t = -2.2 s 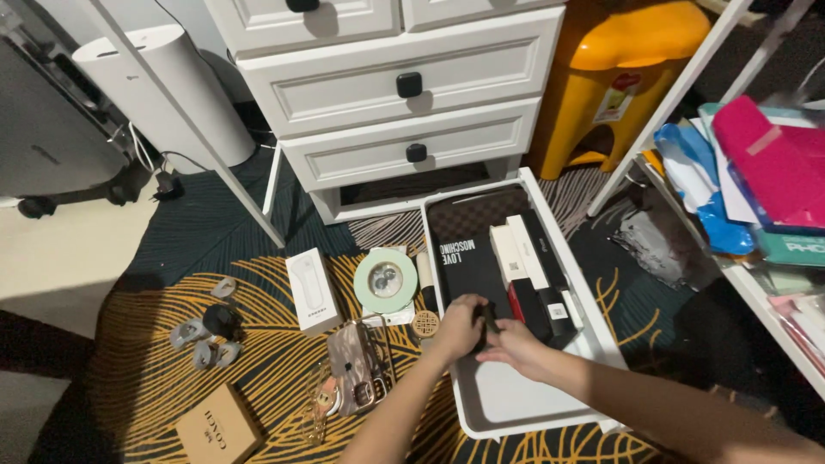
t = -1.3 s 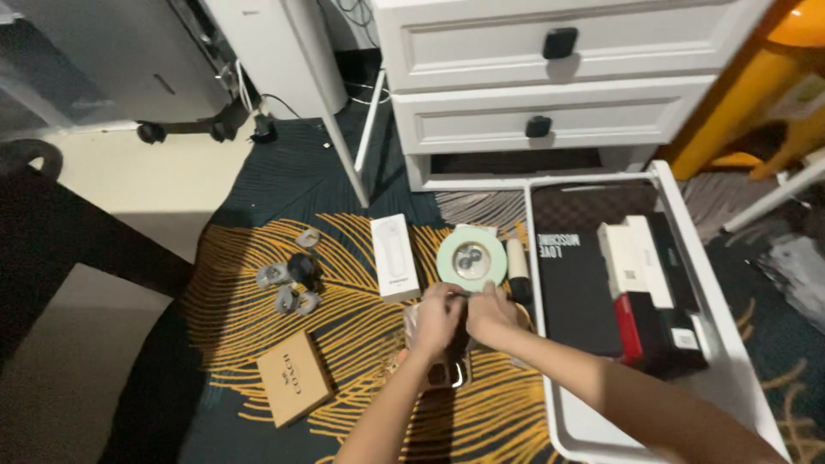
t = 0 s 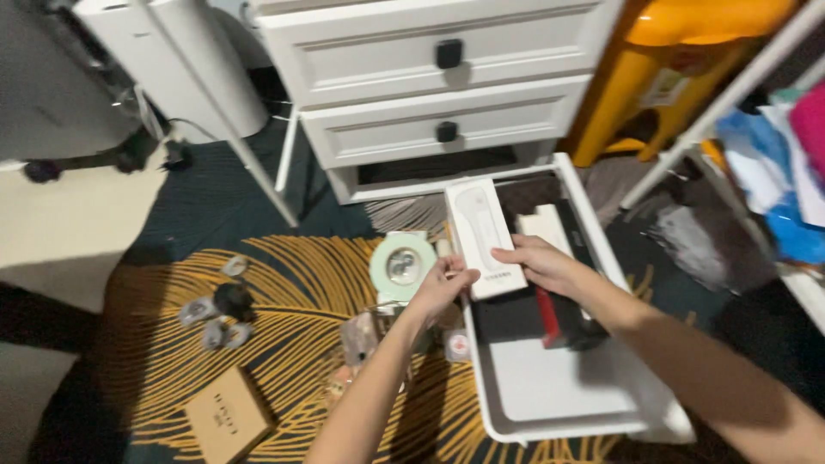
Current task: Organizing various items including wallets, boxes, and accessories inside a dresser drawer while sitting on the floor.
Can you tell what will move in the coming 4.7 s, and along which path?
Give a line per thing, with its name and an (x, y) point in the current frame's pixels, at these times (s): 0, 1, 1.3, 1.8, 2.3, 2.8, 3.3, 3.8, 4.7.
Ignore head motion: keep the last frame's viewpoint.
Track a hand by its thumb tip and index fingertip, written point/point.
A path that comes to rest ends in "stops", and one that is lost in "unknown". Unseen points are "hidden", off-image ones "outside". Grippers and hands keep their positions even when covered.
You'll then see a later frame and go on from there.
white Huawei box: (485, 237) (549, 391) (537, 391) stops
brown Coach box: (228, 415) (228, 415) (228, 415) (218, 417) (259, 351) (491, 252) (503, 263) (492, 237) (487, 237)
left hand: (473, 269)/(464, 259) (515, 375)/(517, 364) (435, 303)/(440, 295) (209, 408)/(177, 426) (243, 344)/(248, 354) (474, 255)/(461, 234) (491, 298)/(501, 261) (483, 262)/(486, 238) (493, 339)/(499, 294)
right hand: (495, 247)/(484, 245) (544, 368)/(534, 370) (442, 322)/(451, 322) (261, 403)/(263, 401) (290, 361)/(290, 332) (480, 274)/(473, 266) (494, 279)/(489, 266) (497, 251)/(491, 259) (509, 352)/(510, 347)

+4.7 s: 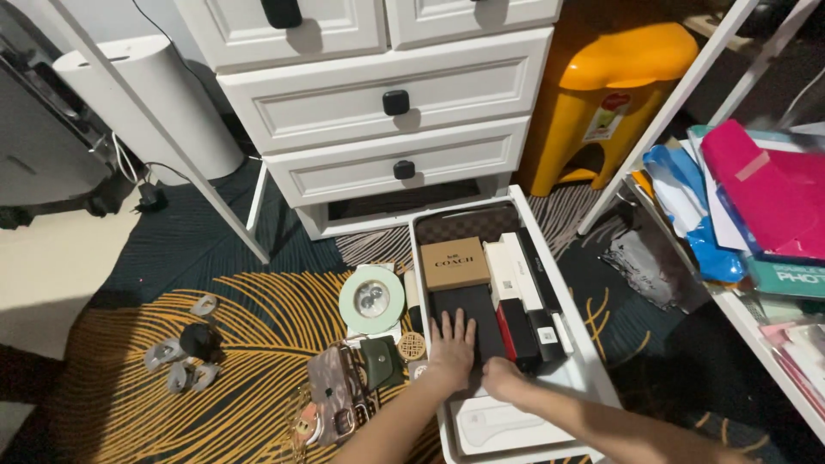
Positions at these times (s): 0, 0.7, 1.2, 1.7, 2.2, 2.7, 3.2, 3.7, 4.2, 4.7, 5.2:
stack of phone cases: (339, 391) (339, 391) (339, 391) (339, 391) (339, 391) (339, 391) (337, 387) (370, 333) (485, 382) (480, 388) (501, 376)
left hand: (464, 366)/(469, 319) (472, 310)/(467, 273) (446, 236)/(440, 212) (436, 226)/(436, 220) (415, 242)/(418, 219) (346, 345)/(319, 325) (356, 358)/(303, 360) (354, 346)/(333, 301) (463, 400)/(460, 358) (466, 407)/(457, 373) (487, 406)/(472, 362)
right hand: (484, 378)/(485, 372) (487, 303)/(481, 296) (492, 233)/(482, 207) (491, 224)/(486, 215) (494, 236)/(475, 211) (380, 363)/(375, 360) (348, 395)/(362, 382) (399, 341)/(386, 311) (515, 393)/(501, 372) (520, 397)/(492, 366) (549, 388)/(531, 373)

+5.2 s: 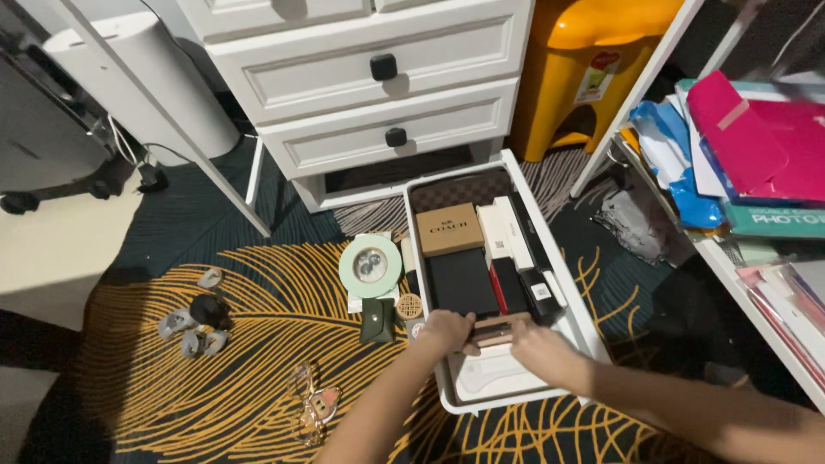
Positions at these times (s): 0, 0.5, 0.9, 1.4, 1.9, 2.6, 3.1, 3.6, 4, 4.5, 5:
dark green wallet: (376, 320) (376, 320) (376, 320) (376, 320) (376, 320) (376, 320) (376, 320) (376, 320) (376, 320) (376, 312) (370, 272)
stack of phone cases: (494, 330) (500, 329) (499, 335) (504, 327) (504, 327) (472, 336) (480, 334) (495, 330) (492, 331) stops
left hand: (480, 358)/(466, 320) (502, 336)/(475, 297) (515, 314)/(509, 265) (490, 343)/(492, 315) (502, 344)/(490, 309) (535, 323)/(524, 265) (524, 333)/(512, 319) (509, 342)/(477, 311) (502, 347)/(462, 316) (379, 308)/(360, 306) (379, 285)/(356, 271)
right hand: (538, 338)/(521, 325) (541, 307)/(518, 293) (548, 313)/(515, 270) (551, 314)/(517, 271) (568, 332)/(520, 266) (555, 309)/(537, 268) (546, 304)/(540, 260) (544, 317)/(510, 253) (536, 337)/(540, 338) (400, 327)/(393, 317) (440, 268)/(426, 249)

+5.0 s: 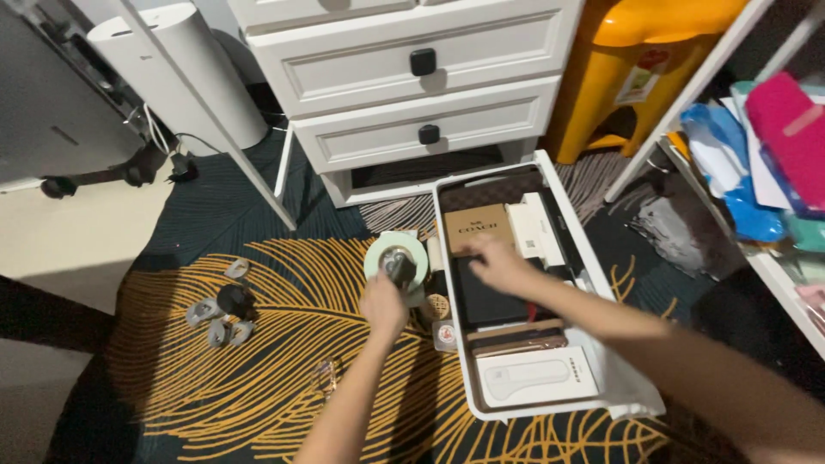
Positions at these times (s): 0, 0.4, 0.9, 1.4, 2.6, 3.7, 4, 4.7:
dark green wallet: (398, 269) (537, 297) (583, 327) (612, 380) hidden (601, 360) stops
clear-framed eyeglasses: (327, 378) (327, 378) (327, 378) (327, 378) (327, 378) (383, 279) (468, 286) (520, 382)
left hand: (405, 283)/(383, 268) (518, 305)/(518, 287) (575, 339)/(592, 325) (594, 345)/(592, 340) (395, 338)/(389, 327) (384, 272)/(359, 260) (463, 265)/(439, 241) (505, 388)/(504, 383)
right hand: (470, 269)/(456, 249) (547, 301)/(542, 282) (603, 355)/(611, 352) (607, 366)/(607, 351) (410, 360)/(401, 351) (386, 323)/(395, 285) (480, 290)/(470, 280) (532, 387)/(524, 373)

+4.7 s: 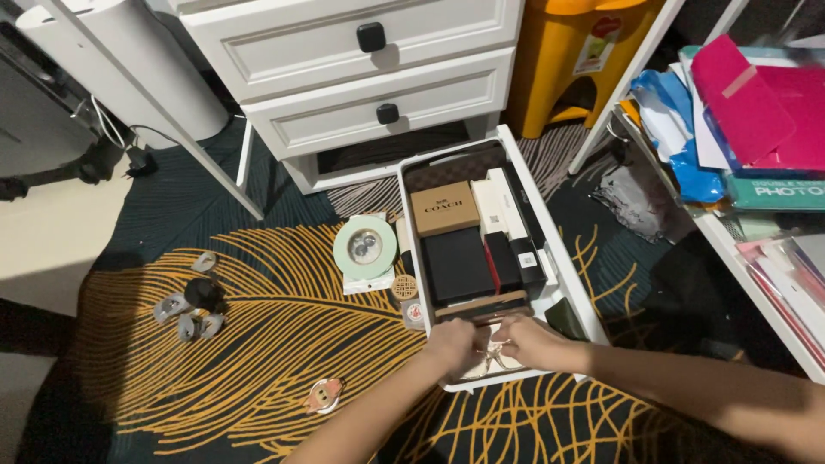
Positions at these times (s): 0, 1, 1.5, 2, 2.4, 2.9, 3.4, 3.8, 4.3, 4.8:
mint green tape roll: (365, 246) (366, 237) (383, 201) (449, 234) (448, 234) (457, 255) (427, 221) (344, 270) (336, 281) (336, 281)
round wooden lattice-top container: (405, 286) (405, 286) (405, 286) (405, 286) (405, 286) (405, 286) (405, 286) (405, 286) (406, 279) (378, 230)
left hand: (476, 356)/(475, 352) (355, 252)/(335, 254) (361, 220)/(353, 201) (421, 241)/(415, 212) (416, 238)/(416, 210) (455, 258)/(439, 219) (396, 213)/(391, 207) (314, 261)/(311, 256) (398, 294)/(407, 268) (384, 249)/(389, 224)
right hand: (501, 352)/(494, 340) (385, 255)/(393, 236) (404, 202)/(420, 174) (478, 242)/(477, 209) (470, 235)/(484, 207) (477, 236)/(483, 224) (457, 209)/(457, 202) (401, 246)/(395, 234) (408, 248)/(402, 247) (404, 262)/(404, 213)

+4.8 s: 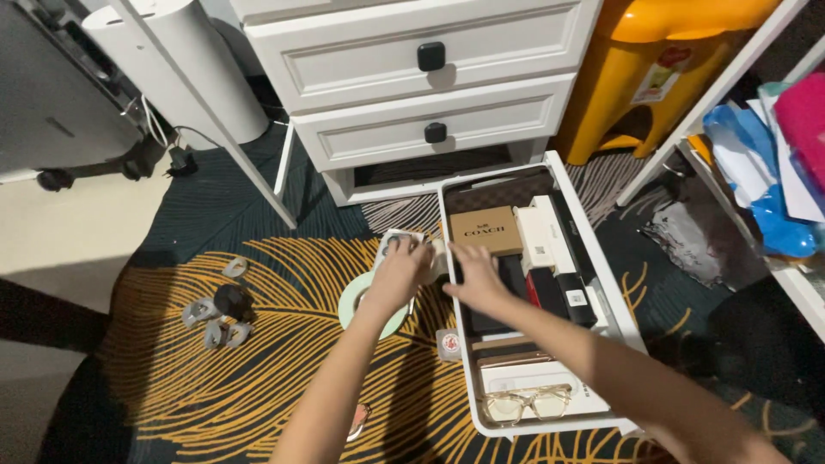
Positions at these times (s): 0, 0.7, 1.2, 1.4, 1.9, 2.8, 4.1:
round wooden lattice-top container: (423, 255) (477, 271) stops
small clear case with red label: (449, 344) (449, 344) (452, 348) (442, 298) (480, 307) (475, 308) hidden
beige and black tube: (440, 264) (440, 264) (440, 264) (440, 264) (440, 264) (436, 256) (509, 290)
left hand: (425, 274)/(432, 248) (458, 286)/(458, 245) (452, 367)/(451, 328) (444, 320)/(436, 283) (478, 293)/(474, 281) (441, 276)/(442, 258) (500, 286)/(506, 265)
right hand: (444, 290)/(448, 237) (476, 299)/(487, 253) (457, 331)/(447, 304) (481, 324)/(474, 285) (482, 331)/(475, 277) (458, 257)/(454, 249) (508, 281)/(516, 251)

